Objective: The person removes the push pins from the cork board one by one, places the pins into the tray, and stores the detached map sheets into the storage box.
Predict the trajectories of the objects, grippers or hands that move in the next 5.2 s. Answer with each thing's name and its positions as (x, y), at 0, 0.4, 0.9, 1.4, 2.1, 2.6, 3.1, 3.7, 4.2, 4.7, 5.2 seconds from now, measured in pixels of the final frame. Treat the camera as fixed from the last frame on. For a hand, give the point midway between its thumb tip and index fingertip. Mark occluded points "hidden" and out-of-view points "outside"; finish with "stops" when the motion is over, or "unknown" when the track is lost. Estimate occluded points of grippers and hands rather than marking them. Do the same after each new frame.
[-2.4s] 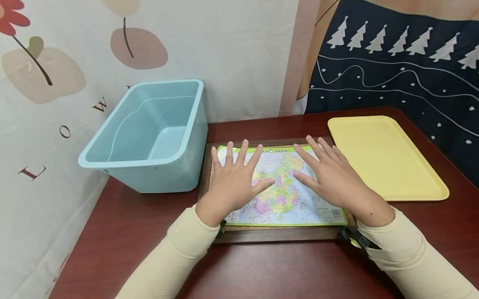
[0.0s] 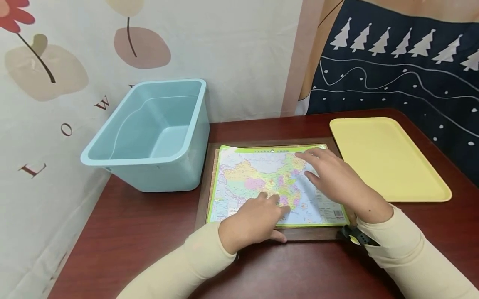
right hand: (295, 166) (284, 158) (279, 157) (275, 158) (269, 156) (266, 153) stops

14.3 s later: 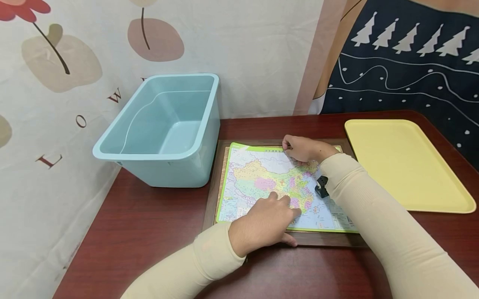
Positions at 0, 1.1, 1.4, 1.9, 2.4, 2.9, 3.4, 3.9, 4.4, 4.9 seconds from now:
small white push pin: (285, 150) (284, 150) (285, 150) (285, 151) (286, 151) (287, 151) (292, 151) (299, 155) (302, 155) (320, 152)
right hand: (279, 152) (279, 153) (279, 153) (279, 154) (279, 154) (281, 155) (286, 155) (292, 158) (295, 158) (313, 153)

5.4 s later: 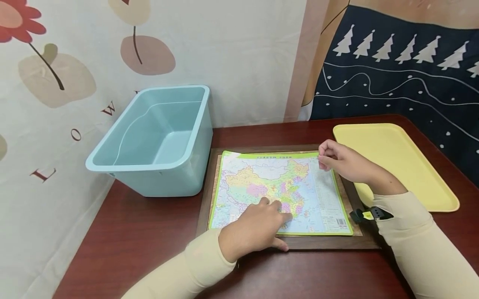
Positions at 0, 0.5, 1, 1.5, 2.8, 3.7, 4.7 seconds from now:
small white push pin: (320, 155) (327, 157) (342, 156) (353, 164) (355, 169) hidden hidden
right hand: (314, 158) (322, 160) (336, 157) (347, 164) (349, 170) (344, 164) (331, 158)

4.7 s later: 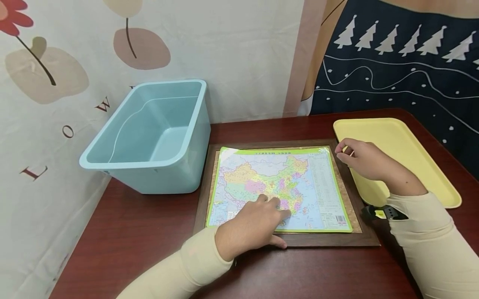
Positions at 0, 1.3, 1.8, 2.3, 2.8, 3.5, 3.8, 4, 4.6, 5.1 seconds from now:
right hand: (331, 155) (327, 163) (326, 164) (326, 165) (326, 163) (324, 161) (319, 163) (320, 161) (322, 162) (323, 158)

